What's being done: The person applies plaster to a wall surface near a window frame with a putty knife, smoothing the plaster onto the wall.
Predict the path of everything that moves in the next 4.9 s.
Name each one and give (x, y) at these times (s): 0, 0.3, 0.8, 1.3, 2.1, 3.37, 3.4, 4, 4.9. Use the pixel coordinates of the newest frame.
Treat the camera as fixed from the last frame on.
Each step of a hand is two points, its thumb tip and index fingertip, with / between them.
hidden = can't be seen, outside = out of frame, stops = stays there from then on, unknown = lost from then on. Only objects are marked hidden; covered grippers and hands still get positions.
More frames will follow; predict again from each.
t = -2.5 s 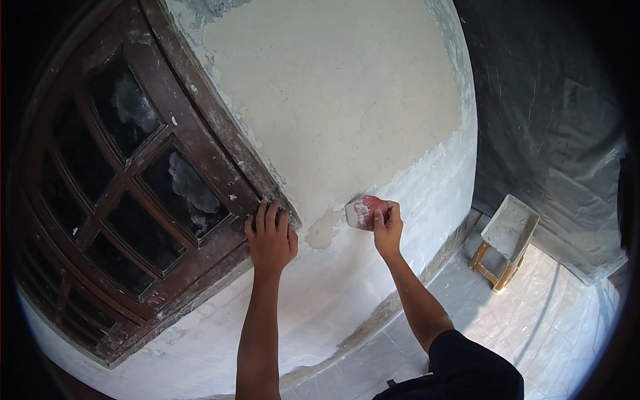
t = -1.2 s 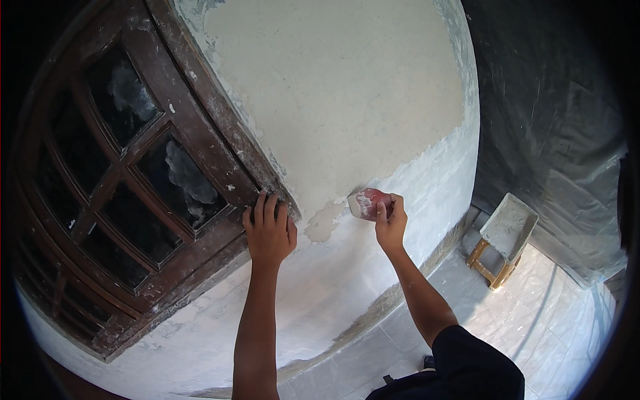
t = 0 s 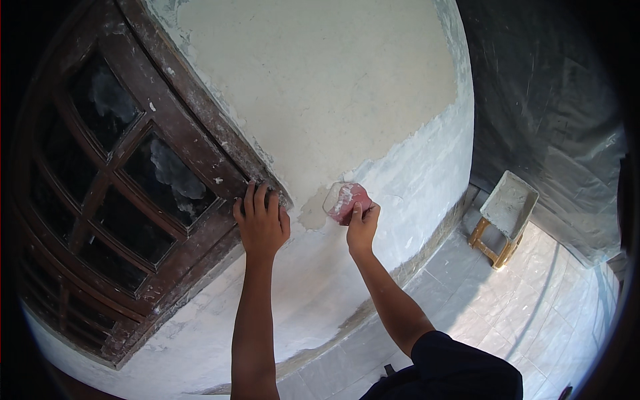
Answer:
red putty knife: (345, 202) (347, 201) (359, 208) (347, 206) (356, 212) (360, 203) (363, 204) (360, 193) (346, 201)
right hand: (358, 204)/(361, 204) (361, 204)/(364, 202) (373, 207)/(373, 206) (359, 204)/(363, 203) (365, 210)/(368, 211) (373, 202)/(377, 200) (377, 202)/(381, 201) (373, 192)/(377, 190) (361, 197)/(364, 194)

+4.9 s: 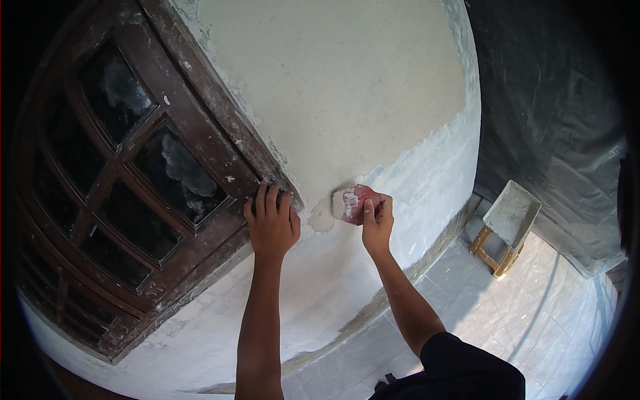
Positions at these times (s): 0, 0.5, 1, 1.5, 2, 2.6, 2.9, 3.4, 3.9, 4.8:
red putty knife: (353, 204) (354, 204) (350, 206) (337, 220) (336, 219) (362, 225) (378, 237) (440, 241) (480, 238) (506, 228)
left hand: (290, 209)/(284, 194) (290, 210)/(284, 195) (289, 209)/(283, 194) (289, 210)/(283, 195) (290, 210)/(284, 195) (291, 210)/(286, 194) (322, 234)/(326, 221) (401, 267)/(408, 255) (446, 265)/(451, 251) (481, 237)/(485, 222)
right hand: (368, 200)/(371, 198) (368, 201)/(371, 199) (363, 203)/(366, 201) (354, 214)/(355, 214) (354, 216)/(358, 215) (374, 226)/(377, 223) (389, 237)/(392, 235) (449, 243)/(451, 240) (488, 239)/(489, 238) (512, 230)/(514, 229)

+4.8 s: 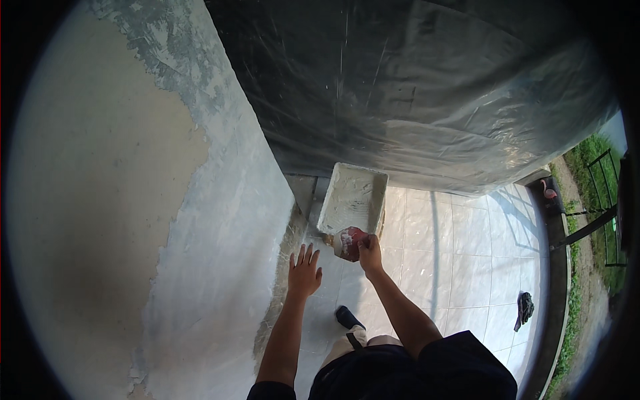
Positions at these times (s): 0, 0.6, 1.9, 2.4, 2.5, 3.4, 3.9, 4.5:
red putty knife: (349, 243) (360, 220) (346, 197) (345, 197) (345, 196) (361, 216) (323, 241) (244, 293)
left hand: (320, 271)/(317, 251) (333, 253)/(328, 236) (354, 256)/(345, 244) (353, 260)/(345, 248) (353, 261)/(345, 250) (357, 264)/(349, 253) (324, 275)/(310, 266) (255, 332)/(233, 325)
right hand: (359, 242)/(361, 239) (369, 217)/(369, 216) (354, 197)/(345, 195) (353, 197)/(344, 195) (352, 196)/(344, 194) (362, 210)/(360, 208) (331, 238)/(326, 234) (252, 289)/(244, 284)

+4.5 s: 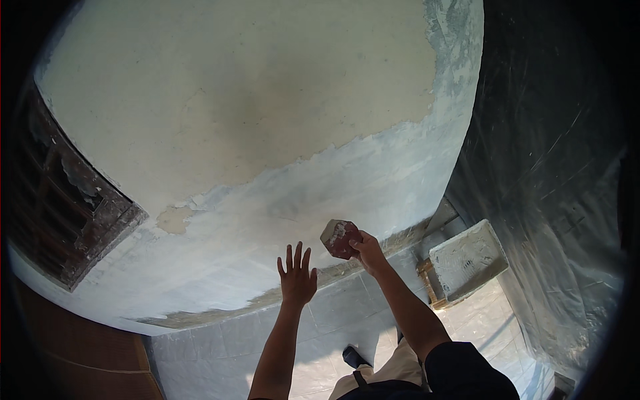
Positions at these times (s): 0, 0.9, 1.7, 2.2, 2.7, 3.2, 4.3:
red putty knife: (340, 238) (222, 234) (223, 231) (228, 227) stops
left hand: (314, 271)/(307, 249) (209, 261)/(196, 243) (168, 225)/(157, 212) (157, 219)/(148, 207) (158, 218)/(150, 208) (157, 218)/(147, 207) (154, 199)/(139, 187)
right hand: (349, 241)/(346, 232) (231, 240)/(235, 235) (226, 250)/(222, 246) (227, 245)/(223, 247) (224, 239)/(216, 237) (225, 240)/(220, 239) (243, 238)/(239, 238)

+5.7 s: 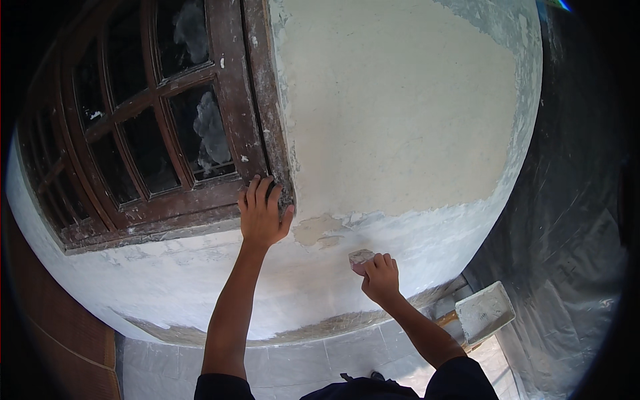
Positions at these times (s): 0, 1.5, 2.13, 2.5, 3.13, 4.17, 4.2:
red putty knife: (362, 261) (336, 222) (340, 220) (333, 232) (354, 220) (315, 231) (318, 233)
left hand: (288, 206)/(279, 186) (294, 250)/(278, 212) (295, 249)/(279, 211) (294, 247)/(281, 211) (297, 254)/(280, 212) (299, 257)/(285, 216) (299, 257)/(285, 216)
right hand: (369, 273)/(368, 270) (350, 222)/(345, 211) (355, 222)/(352, 210) (349, 232)/(344, 221) (360, 228)/(363, 216) (332, 225)/(315, 221) (331, 225)/(314, 222)

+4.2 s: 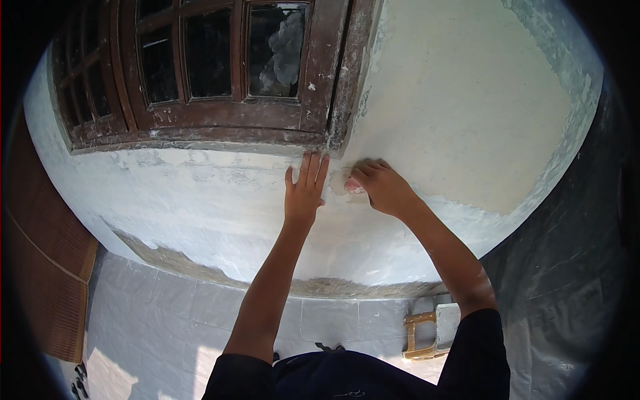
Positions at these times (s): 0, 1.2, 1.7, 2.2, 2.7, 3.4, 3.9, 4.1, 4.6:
red putty knife: (354, 185) (353, 175) (344, 173) (340, 160) (339, 158) (367, 151) (360, 189) (358, 197) (356, 190)
right hand: (369, 181)/(355, 172) (368, 179)/(356, 171) (360, 173)/(347, 165) (358, 165)/(347, 157) (357, 163)/(345, 154) (377, 162)/(379, 148) (364, 197)/(370, 197) (365, 206)/(370, 207) (370, 195)/(375, 186)

